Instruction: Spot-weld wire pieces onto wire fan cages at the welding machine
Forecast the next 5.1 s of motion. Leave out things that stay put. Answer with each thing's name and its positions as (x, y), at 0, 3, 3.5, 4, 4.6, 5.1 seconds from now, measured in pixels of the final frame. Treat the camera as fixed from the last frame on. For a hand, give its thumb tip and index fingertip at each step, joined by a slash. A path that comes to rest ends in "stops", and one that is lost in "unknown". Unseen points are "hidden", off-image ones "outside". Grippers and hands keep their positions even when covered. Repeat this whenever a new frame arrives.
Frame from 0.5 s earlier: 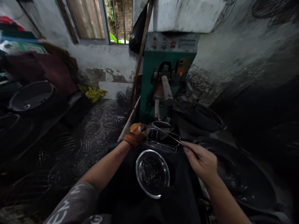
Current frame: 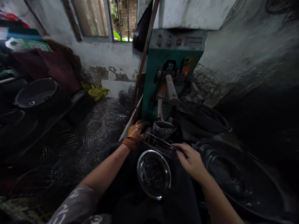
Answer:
round wire fan cage: (158, 142) hidden hidden (173, 157) (163, 140) (165, 133)

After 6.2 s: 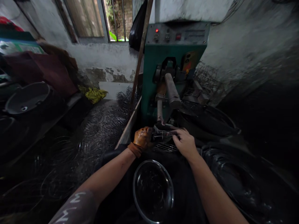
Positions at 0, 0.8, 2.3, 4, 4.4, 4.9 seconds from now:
round wire fan cage: (164, 141) (164, 136) (163, 132) (158, 132) stops
left hand: (155, 142)/(151, 132) (156, 136)/(155, 125) (157, 131)/(154, 126) (146, 132)/(145, 126) stops
right hand: (174, 134)/(168, 133) (171, 131)/(169, 131) (171, 127)/(171, 128) (172, 134)/(169, 132) (170, 134)/(168, 134) (170, 130)/(169, 131)

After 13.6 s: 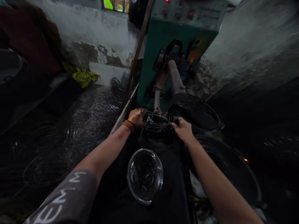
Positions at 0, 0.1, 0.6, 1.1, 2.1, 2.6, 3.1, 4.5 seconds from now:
round wire fan cage: (158, 122) (159, 122) (157, 124) (159, 124) (156, 122) (155, 121) (156, 123) (164, 131)
right hand: (171, 122)/(172, 120) (170, 123)/(171, 124) (168, 125)/(170, 126) (173, 126)/(173, 126) (167, 119)/(164, 121) (166, 118)/(164, 120) (166, 118)/(164, 120) (176, 132)/(171, 131)

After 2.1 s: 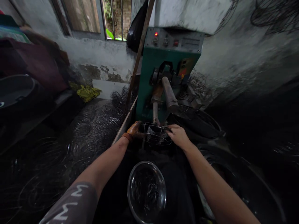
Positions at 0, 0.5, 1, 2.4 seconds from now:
round wire fan cage: (156, 133) (154, 133) (155, 134) (164, 143)
right hand: (166, 130)/(164, 132) (165, 128)/(163, 131) (165, 129)/(163, 131) (175, 142)/(171, 142)

